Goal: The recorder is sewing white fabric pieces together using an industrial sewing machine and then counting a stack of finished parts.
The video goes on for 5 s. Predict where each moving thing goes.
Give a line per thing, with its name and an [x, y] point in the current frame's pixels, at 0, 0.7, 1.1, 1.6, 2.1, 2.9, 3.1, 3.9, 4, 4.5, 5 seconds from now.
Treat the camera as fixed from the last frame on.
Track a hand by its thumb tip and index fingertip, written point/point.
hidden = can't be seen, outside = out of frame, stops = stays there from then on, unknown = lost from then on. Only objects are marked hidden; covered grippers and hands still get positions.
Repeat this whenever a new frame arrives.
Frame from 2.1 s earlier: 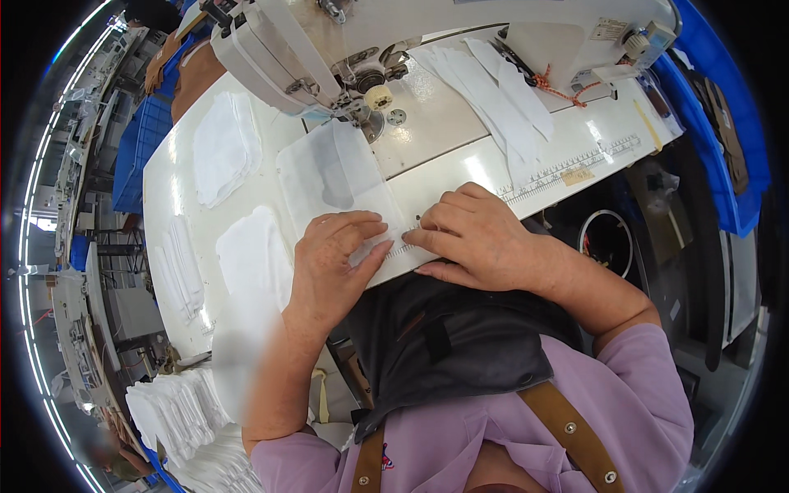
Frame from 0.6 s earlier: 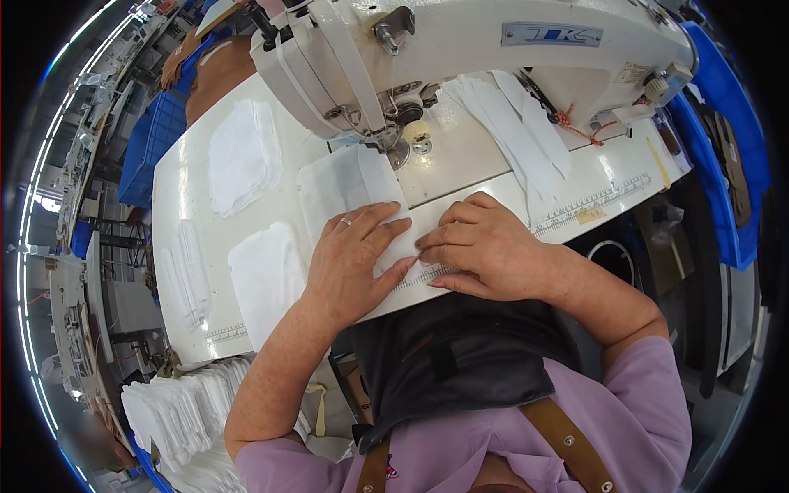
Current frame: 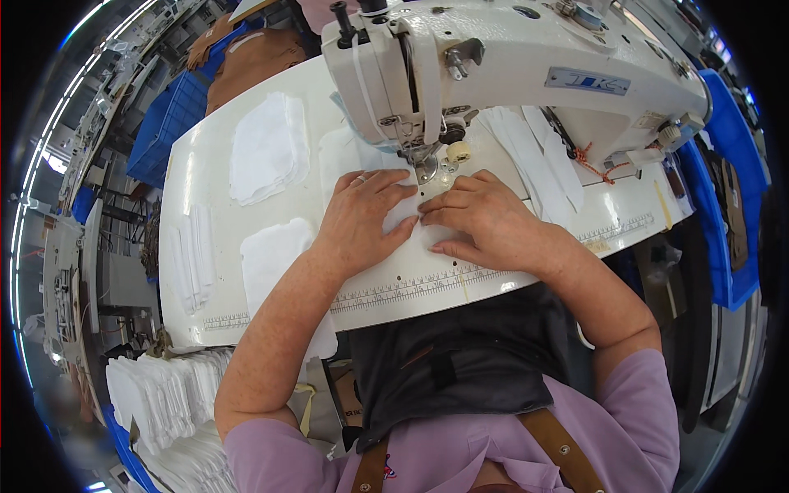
white fabric panel: [367, 187] [346, 152] [358, 146] [258, 148] [265, 148] stops
white fabric panel: [276, 269] [276, 269] [276, 269] [276, 269] [288, 305] [280, 316] [277, 313] [275, 312] [274, 312] [105, 319] [416, 299]
left hand: [405, 220]/[410, 192] [349, 132]/[323, 121] [356, 122]/[342, 116] [227, 139]/[209, 129] [302, 284]/[297, 280] [293, 277]/[289, 273] [282, 276]/[281, 270] [278, 278]/[277, 274] [273, 278]/[273, 273] [98, 282]/[90, 269] [432, 301]/[422, 252]
right hand: [440, 252]/[433, 225] [430, 218]/[427, 185] [434, 213]/[428, 185] [435, 213]/[430, 186] [424, 254]/[419, 240] [349, 335]/[326, 297] [341, 337]/[316, 293] [301, 274]/[308, 267] [303, 274]/[309, 268] [314, 271]/[315, 266] [487, 203]/[497, 196]

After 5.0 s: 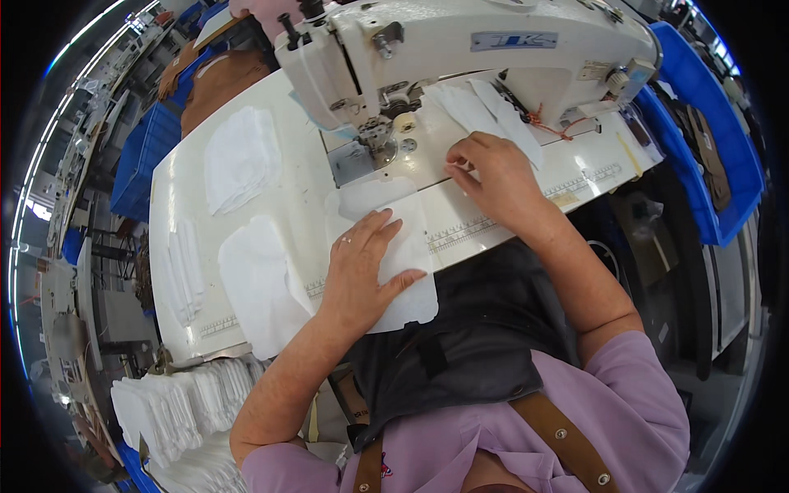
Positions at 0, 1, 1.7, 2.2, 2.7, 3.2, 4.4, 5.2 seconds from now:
white fabric panel: [388, 255] [395, 250] [395, 245] [389, 244] [389, 246] [393, 239] [396, 243] [370, 242]
narrow white fabric strip: hidden [504, 152] [505, 149] [417, 221] [406, 231] [402, 235] [406, 240] [402, 242]
left hand: [413, 272]/[396, 225] [382, 212]/[362, 187] [376, 192]/[360, 181] [368, 188]/[368, 170] [381, 192]/[372, 187] [370, 211]/[355, 197] [375, 215]/[364, 189] [371, 184]/[362, 178]
right hand: [451, 172]/[460, 164] [505, 144]/[512, 138] [502, 140]/[506, 136] [444, 236]/[450, 228] [415, 250]/[425, 228] [401, 222]/[407, 216] [399, 230]/[418, 229] [405, 209]/[396, 203]

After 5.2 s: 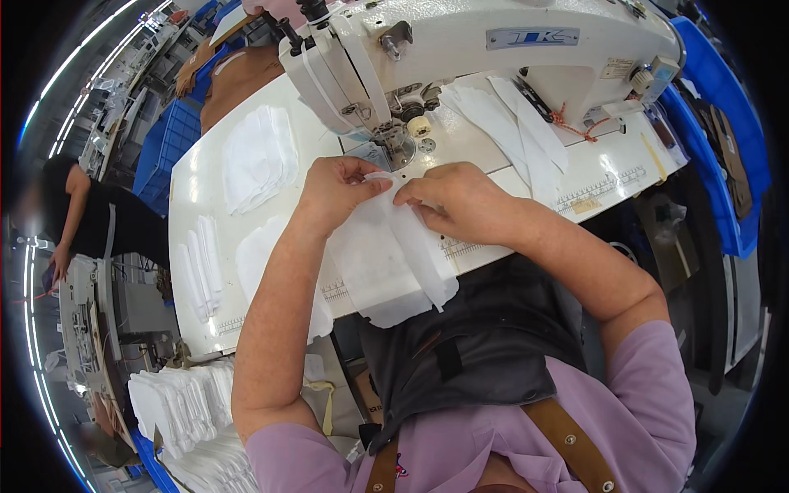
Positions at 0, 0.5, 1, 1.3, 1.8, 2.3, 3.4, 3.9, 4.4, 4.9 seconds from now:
white fabric panel: [380, 253] [375, 224] [373, 220] [371, 223] [373, 215] [371, 212] [371, 207] [359, 193] [351, 165] [329, 134]
narrow white fabric strip: [417, 246] [403, 221] [399, 215] [402, 222] [398, 208] [399, 209] [395, 196] [390, 185] [383, 175] hidden
left hand: [386, 187]/[377, 181] [378, 158]/[366, 146] [370, 152]/[357, 136] [388, 197]/[390, 174] [420, 276]/[416, 249] [414, 268]/[415, 246] [413, 259]/[419, 234] [403, 228]/[407, 195] [388, 191]/[388, 162] [365, 156]/[358, 137]
right hand: [419, 214]/[410, 207] [420, 188]/[403, 181] [419, 182]/[405, 175] [417, 191]/[410, 182] [458, 268]/[449, 251] [452, 292]/[441, 263] [452, 280]/[440, 251] [439, 250]/[431, 225] [416, 207]/[412, 180] [414, 196]/[412, 167]

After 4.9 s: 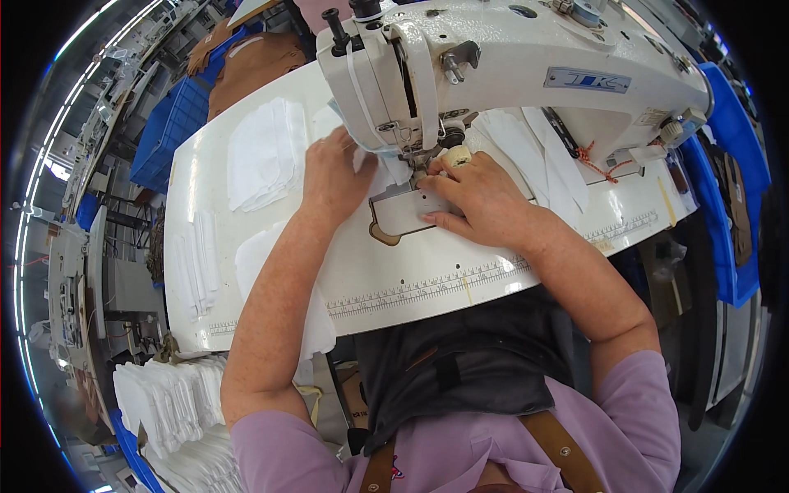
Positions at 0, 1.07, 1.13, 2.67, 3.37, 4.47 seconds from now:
white fabric panel: [345, 138] [261, 152] [270, 148] [267, 148] [238, 119] [174, 148]
left hand: [381, 167]/[375, 146] [265, 149]/[234, 130] [284, 149]/[252, 128] [284, 164]/[275, 155] [224, 136]/[221, 132] [148, 139]/[146, 141]

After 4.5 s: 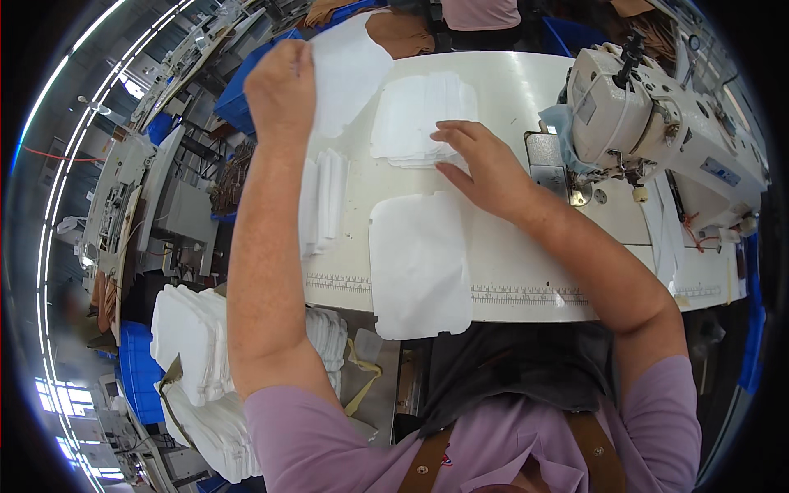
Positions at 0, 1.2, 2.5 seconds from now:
stack of sewn white fabric panels: [423, 120] [400, 112] [535, 248]
left hand: [315, 53]/[310, 54] [401, 129]/[388, 95] [546, 295]/[530, 249]
right hand: [449, 161]/[445, 130] [475, 146]/[482, 112] [604, 270]/[627, 216]

